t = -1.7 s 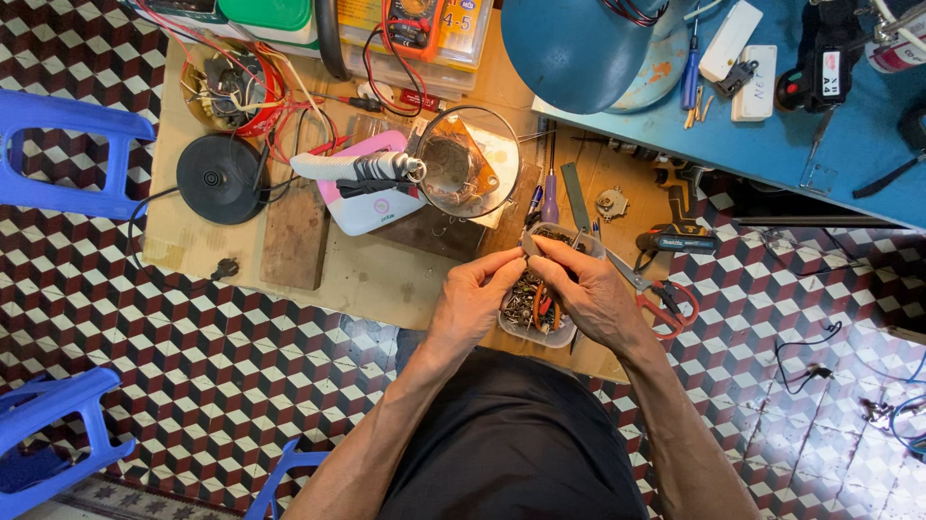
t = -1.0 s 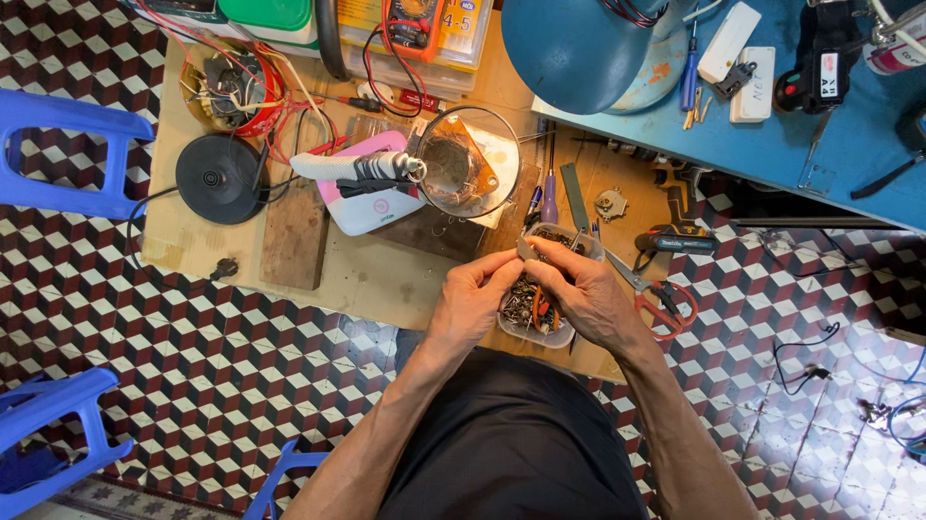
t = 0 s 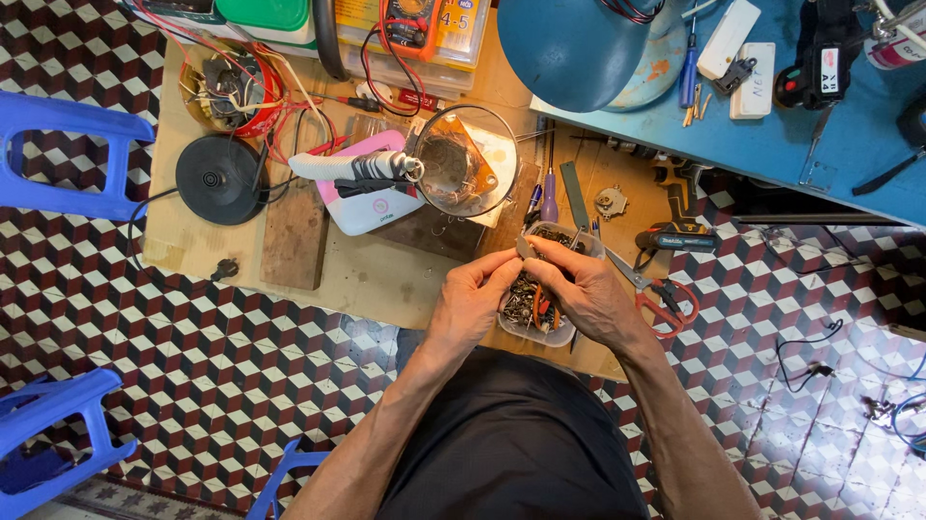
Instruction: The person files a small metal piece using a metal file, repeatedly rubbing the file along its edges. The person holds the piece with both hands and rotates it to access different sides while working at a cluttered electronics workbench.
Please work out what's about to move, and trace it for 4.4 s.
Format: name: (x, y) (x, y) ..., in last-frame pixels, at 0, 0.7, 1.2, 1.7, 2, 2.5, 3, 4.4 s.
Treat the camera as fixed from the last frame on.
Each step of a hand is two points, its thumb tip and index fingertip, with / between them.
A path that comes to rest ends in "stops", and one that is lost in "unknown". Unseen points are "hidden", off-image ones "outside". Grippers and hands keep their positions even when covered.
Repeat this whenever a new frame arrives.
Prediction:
green-handled metal file: (527, 250) (522, 253) (521, 255) (526, 249) (518, 261) (521, 257) (521, 256) (567, 296)
right hand: (534, 268)/(522, 243) (533, 273)/(522, 243) (526, 273)/(519, 239) (534, 269)/(521, 246) (525, 279)/(521, 238) (528, 275)/(520, 240) (528, 275)/(521, 247) (551, 249)/(535, 229)

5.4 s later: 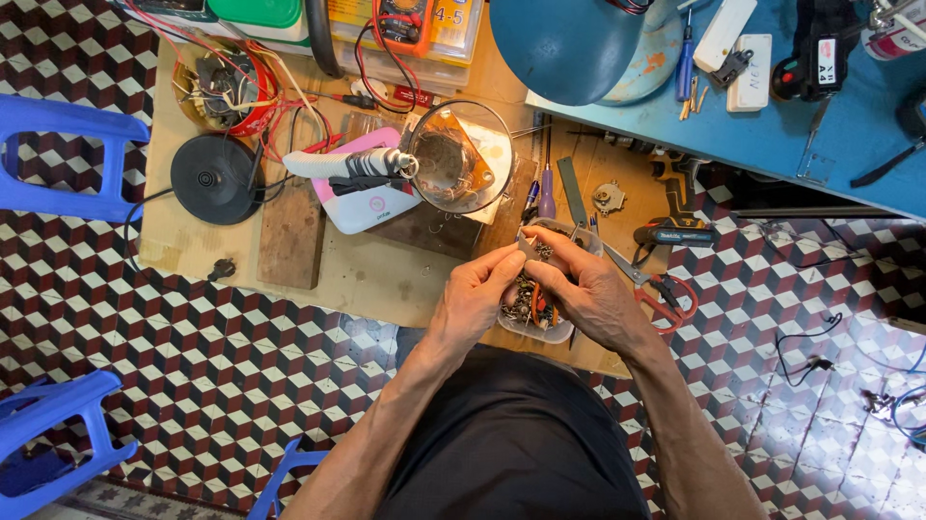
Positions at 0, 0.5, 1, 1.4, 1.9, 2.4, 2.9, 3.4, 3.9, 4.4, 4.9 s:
green-handled metal file: (528, 250) (525, 249) (525, 247) (525, 246) (524, 250) (524, 248) (525, 245) (530, 247) (550, 295) (524, 250) (521, 256)
left hand: (517, 258)/(534, 253) (516, 256)/(531, 250) (513, 257)/(524, 251) (514, 259)/(525, 256) (512, 259)/(519, 254) (513, 258)/(519, 247) (515, 256)/(520, 246) (517, 254)/(523, 245) (510, 256)/(519, 243) (512, 256)/(519, 243) (514, 260)/(531, 254)

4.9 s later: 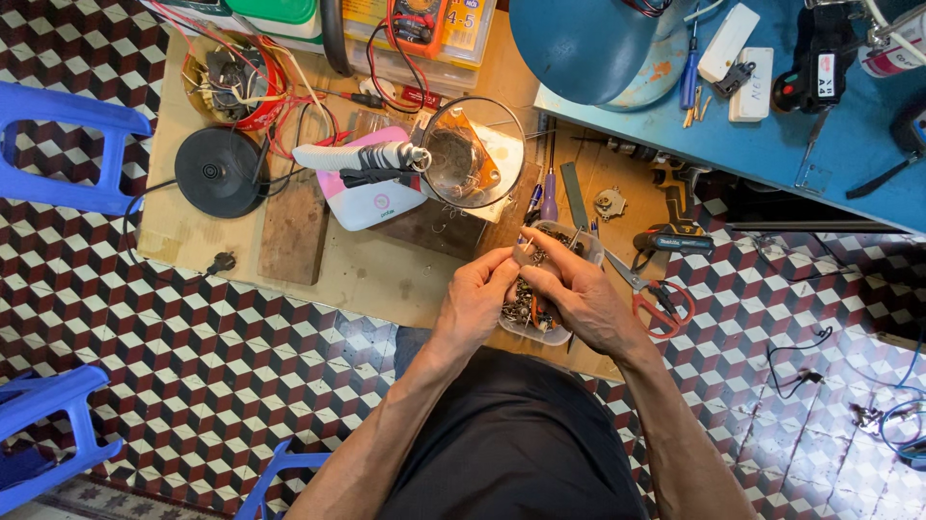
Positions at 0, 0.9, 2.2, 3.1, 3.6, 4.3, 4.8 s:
green-handled metal file: (524, 257) (591, 304) (522, 259) (521, 262) (521, 259) (517, 257) (560, 299)
left hand: (516, 261)/(533, 256) (516, 276)/(539, 274) (511, 265)/(525, 255) (510, 267)/(525, 263) (509, 266)/(523, 269) stops
right hand: (530, 274)/(525, 235) (571, 240)/(526, 251) (527, 279)/(517, 246) (526, 279)/(515, 251) (528, 272)/(511, 255) (526, 276)/(516, 252) (542, 258)/(521, 257)

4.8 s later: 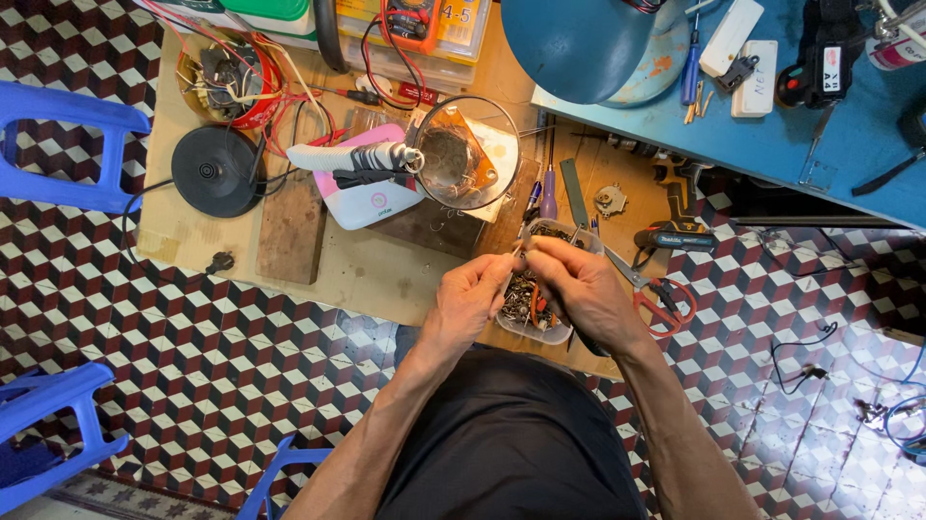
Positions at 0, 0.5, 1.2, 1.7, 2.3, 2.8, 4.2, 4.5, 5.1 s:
green-handled metal file: (558, 300) (581, 299) (577, 272) (535, 236) (541, 232) stops
small thin white metal piece: (517, 253) (523, 234) (531, 211) (543, 221) (546, 223) (547, 224) hidden (542, 227) (541, 227)
left hand: (507, 261)/(521, 277) (521, 246)/(536, 230) (520, 223)/(536, 209) (527, 233)/(549, 222) (530, 235)/(546, 235) (532, 235)/(546, 229) (534, 241)/(539, 231) stops
right hand: (540, 260)/(520, 257) (578, 255)/(558, 247) (566, 226)/(565, 199) (544, 250)/(550, 206) (546, 245)/(546, 210) (548, 246)/(544, 211) (551, 243)/(543, 217) stops

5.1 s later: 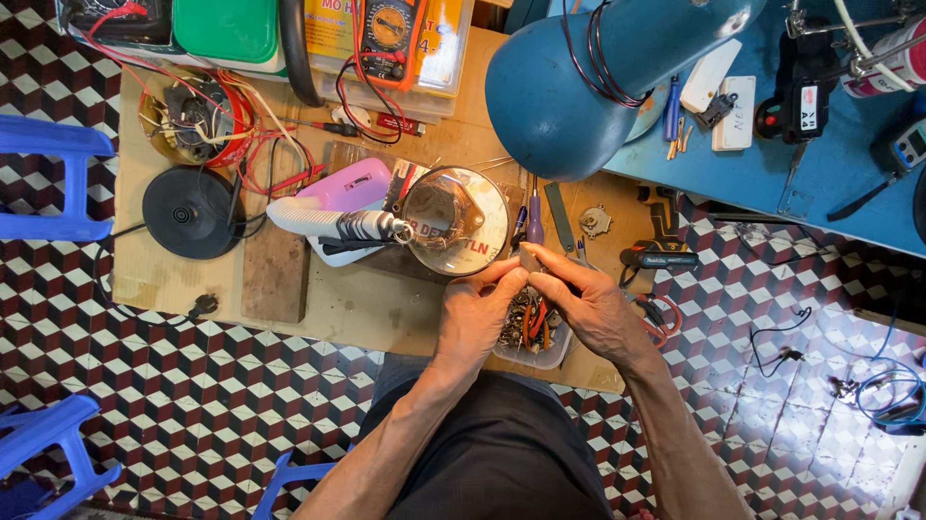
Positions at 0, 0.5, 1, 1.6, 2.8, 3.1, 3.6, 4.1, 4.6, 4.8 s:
green-handled metal file: (530, 261) (524, 268) (574, 311) (524, 265) stops
right hand: (539, 280)/(527, 247) (534, 287)/(529, 245) (557, 264)/(553, 226) (531, 283)/(524, 247) stops

